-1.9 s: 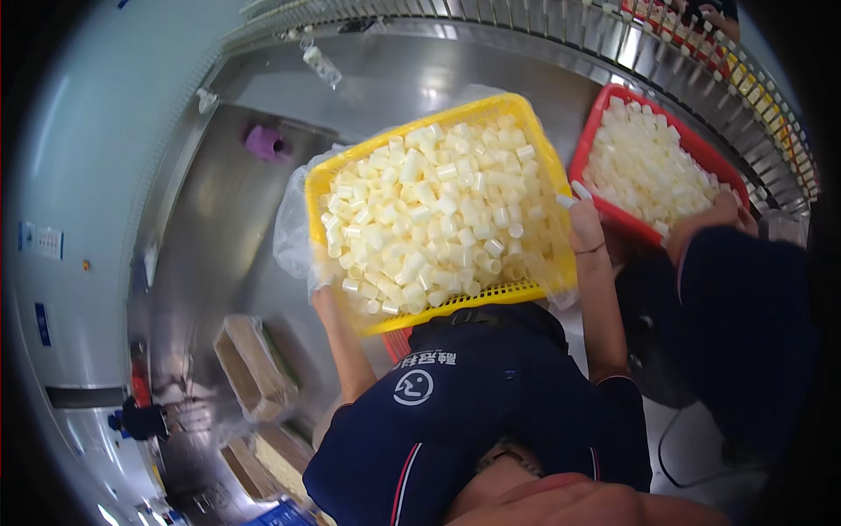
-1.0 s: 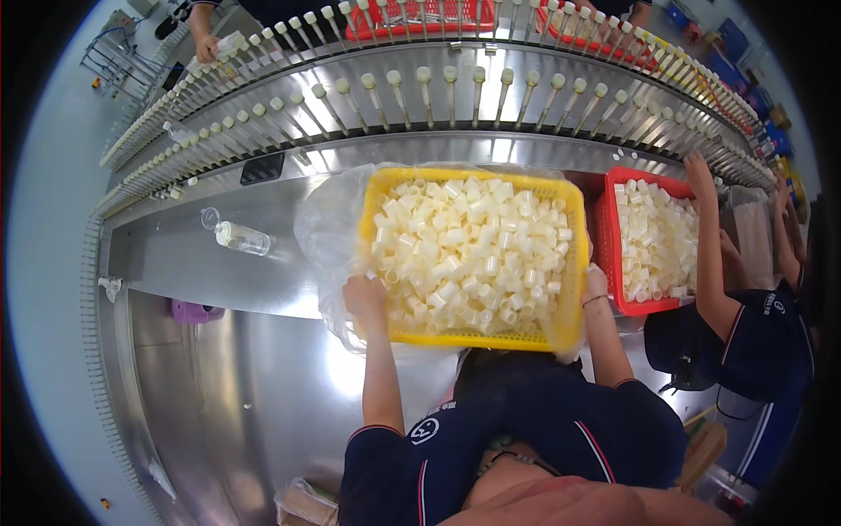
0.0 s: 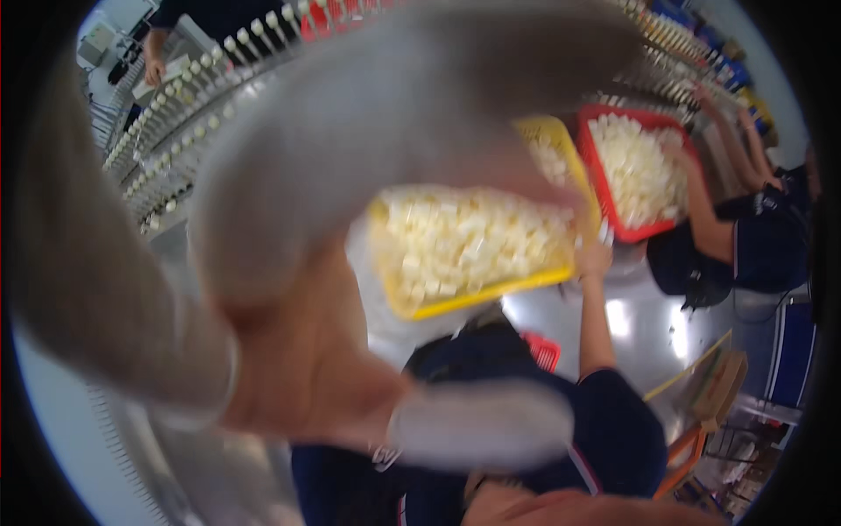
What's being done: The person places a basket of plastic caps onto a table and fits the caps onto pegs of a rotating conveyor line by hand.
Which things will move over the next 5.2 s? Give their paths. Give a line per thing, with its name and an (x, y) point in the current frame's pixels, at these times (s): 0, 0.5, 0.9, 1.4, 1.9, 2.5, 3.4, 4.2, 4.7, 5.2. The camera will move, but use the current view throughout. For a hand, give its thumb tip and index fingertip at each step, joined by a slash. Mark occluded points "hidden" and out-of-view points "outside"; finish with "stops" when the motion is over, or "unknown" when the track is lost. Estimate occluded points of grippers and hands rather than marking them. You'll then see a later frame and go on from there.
yellow plastic basket of caps: (480, 230) (473, 172) (441, 215) (432, 221) (438, 234) (451, 228) stops
cream plastic cap: hidden hidden hidden hidden hidden hidden (468, 44) (505, 57) hidden hidden
cream plastic cap: hidden hidden hidden hidden hidden hidden (395, 265) (362, 64) (439, 56) (439, 56)
right hand: (580, 224)/(599, 210) (579, 236)/(594, 239) (564, 239)/(579, 240) (556, 259)/(569, 251) (559, 269)/(565, 258) (548, 253)/(549, 238) (459, 49)/(469, 32) (506, 70)/(503, 51) (509, 46)/(504, 40) (471, 166)/(478, 159)

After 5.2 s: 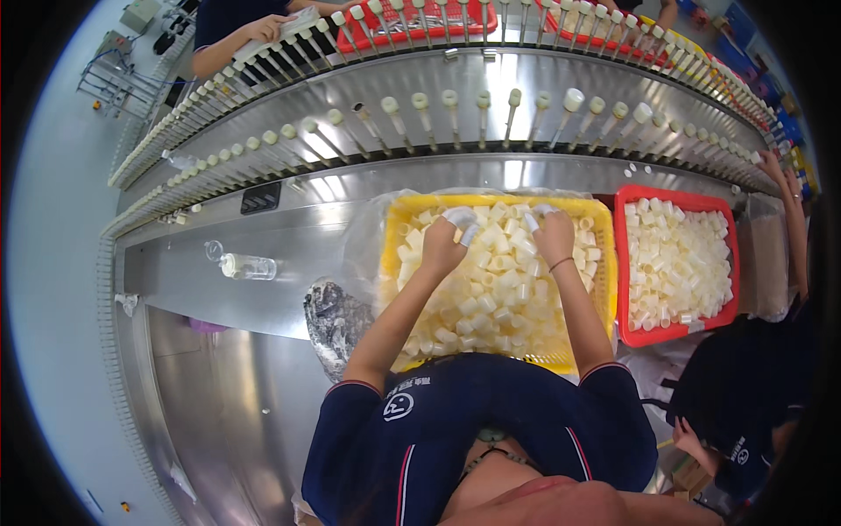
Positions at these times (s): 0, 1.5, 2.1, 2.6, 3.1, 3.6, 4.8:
cream plastic cap: hidden hidden (537, 132) (553, 98) (601, 101) hidden hidden
cream plastic cap: hidden hidden (455, 196) (462, 95) (529, 92) (529, 92) hidden
left hand: (475, 228)/(472, 217) (479, 239)/(481, 231) (465, 203)/(462, 184) (472, 97)/(464, 90) (470, 220)/(467, 210) (420, 145)/(413, 136) (449, 219)/(450, 204)
right hand: (526, 220)/(536, 214) (604, 120)/(622, 107) (534, 137)/(538, 118) (546, 104)/(557, 89) (493, 209)/(505, 204) (515, 128)/(518, 104) (482, 208)/(480, 199)

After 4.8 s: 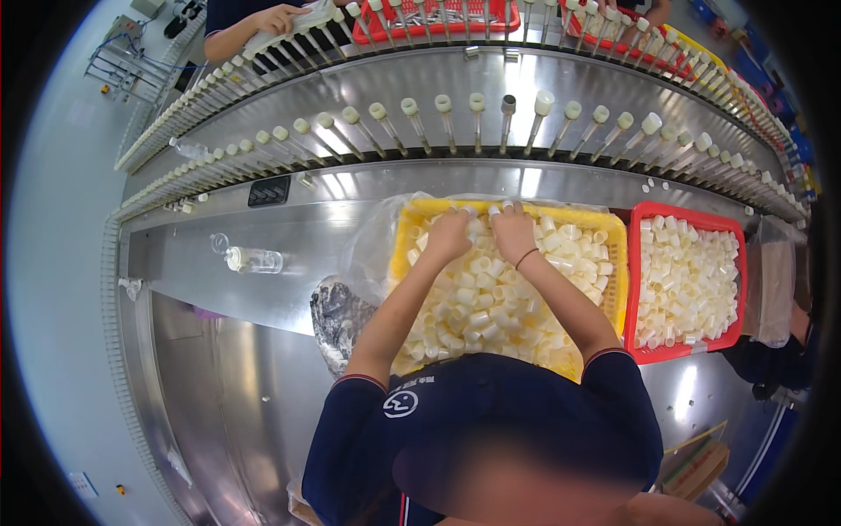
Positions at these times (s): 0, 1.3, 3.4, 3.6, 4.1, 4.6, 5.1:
cream plastic cap: hidden hidden (487, 187) (505, 128) (575, 101) (625, 102) (681, 128)
cream plastic cap: hidden hidden (415, 197) (385, 150) (418, 81) (477, 86) (556, 93)
left hand: (463, 239)/(466, 223) (472, 252)/(470, 244) (426, 214)/(423, 199) (397, 161)/(388, 147) (414, 93)/(407, 76) (490, 133)/(487, 102) (501, 262)/(499, 244)
right hand: (499, 229)/(498, 219) (515, 225)/(528, 225) (478, 201)/(480, 183) (500, 140)/(502, 119) (570, 108)/(576, 84) (617, 110)/(616, 92) (526, 248)/(528, 232)

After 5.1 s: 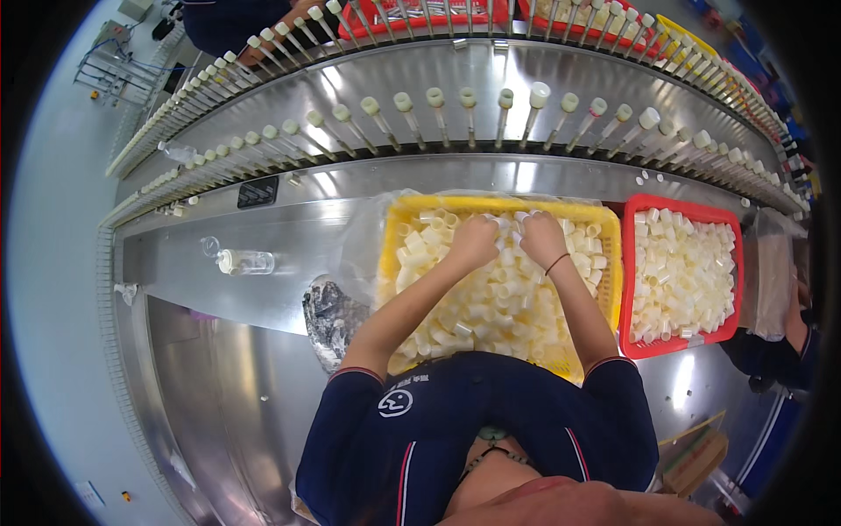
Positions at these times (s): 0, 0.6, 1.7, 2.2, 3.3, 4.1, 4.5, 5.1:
cream plastic cap: hidden (374, 135) (510, 99) (510, 99) hidden hidden hidden hidden
cream plastic cap: hidden hidden hidden (376, 160) (488, 100) hidden hidden hidden
cream plastic cap: hidden hidden hidden hidden hidden (367, 103) (427, 97) hidden
left hand: (498, 244)/(496, 229) (385, 140)/(376, 132) (462, 233)/(468, 223) (389, 166)/(378, 156) (452, 221)/(453, 218) (377, 106)/(370, 98) (427, 188)/(415, 178) (421, 218)/(420, 203)
right hand: (520, 231)/(521, 217) (517, 100)/(513, 76) (505, 203)/(497, 195) (477, 104)/(464, 80) (483, 187)/(484, 175) (479, 151)/(484, 126) (440, 217)/(449, 214) (453, 131)/(451, 110)

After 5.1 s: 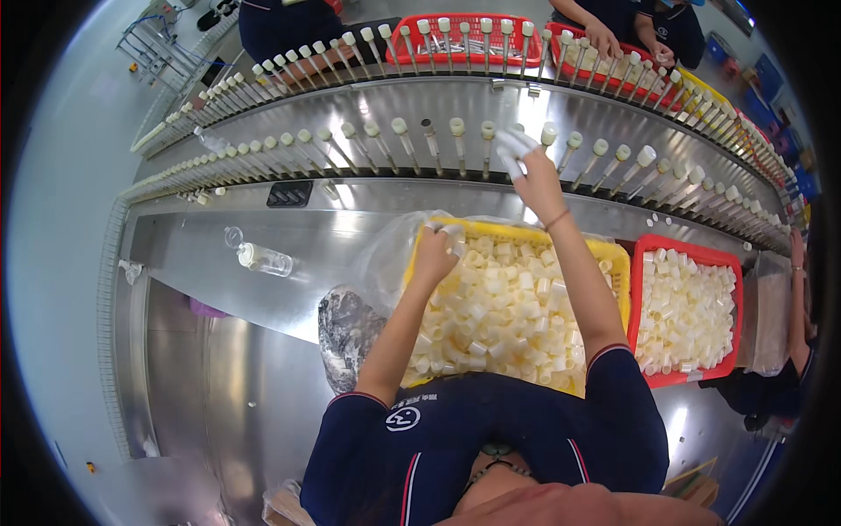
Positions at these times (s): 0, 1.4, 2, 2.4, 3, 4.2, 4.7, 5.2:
cream plastic cap: hidden (437, 232) (416, 116) (478, 119) (558, 131) hidden hidden hidden
cream plastic cap: hidden (497, 196) (511, 111) (561, 122) (631, 145) hidden hidden hidden
cream plastic cap: hidden hidden hidden hidden hidden hidden (486, 228) (505, 110)
left hand: (453, 246)/(454, 230) (445, 242)/(442, 225) (429, 118)/(421, 107) (501, 121)/(495, 107) (454, 258)/(457, 248) (478, 196)/(470, 194) (455, 242)/(455, 235) (415, 152)/(406, 139)
right hand: (500, 161)/(500, 140) (491, 206)/(490, 183) (519, 127)/(516, 121) (564, 128)/(567, 117) (480, 245)/(483, 236) (473, 245)/(485, 241) (480, 235)/(486, 222) (496, 117)/(509, 111)

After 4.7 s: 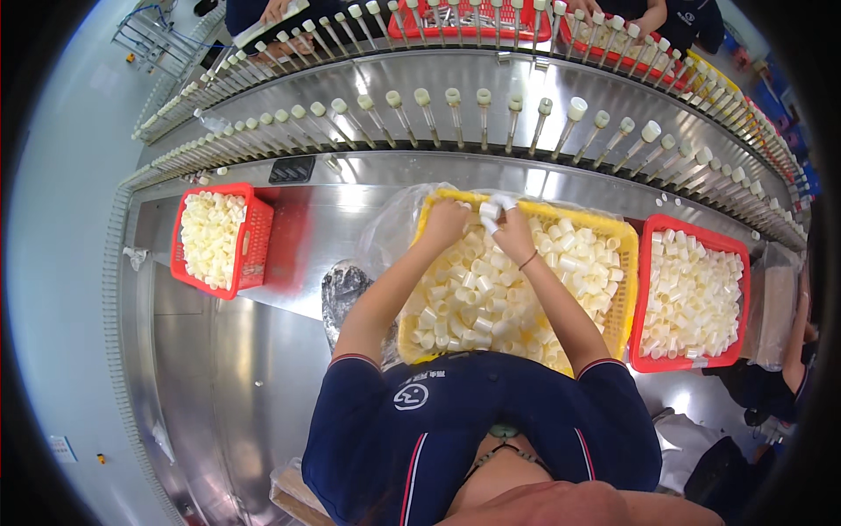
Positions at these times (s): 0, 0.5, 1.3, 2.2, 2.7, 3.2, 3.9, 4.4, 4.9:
cream plastic cap: (491, 210) (510, 90) (601, 111) hidden hidden hidden hidden hidden hidden
cream plastic cap: hidden (410, 134) (510, 95) (510, 95) hidden hidden hidden hidden hidden
cream plastic cap: hidden hidden hidden (416, 86) (480, 90) (480, 90) (480, 90) hidden hidden
cream plastic cap: hidden hidden hidden (518, 89) (572, 99) (572, 99) hidden hidden hidden
cream plastic cap: hidden hidden hidden hidden hidden hidden (429, 100) (498, 93) (498, 93)
cream plastic cap: hidden hidden hidden hidden hidden hidden (539, 94) (592, 108) (592, 108)
left hand: (460, 224)/(460, 217) (416, 136)/(407, 124) (475, 217)/(479, 211) (425, 95)/(418, 87) (467, 203)/(467, 193) (463, 240)/(465, 233) (442, 106)/(430, 91) (486, 187)/(487, 175) (464, 231)/(469, 213)
right hand: (485, 218)/(490, 205) (499, 99)/(513, 92) (502, 236)/(501, 229) (517, 99)/(525, 88) (534, 168)/(540, 158) (493, 237)/(492, 226) (537, 103)/(541, 95) (499, 229)/(507, 225) (490, 229)/(483, 209)

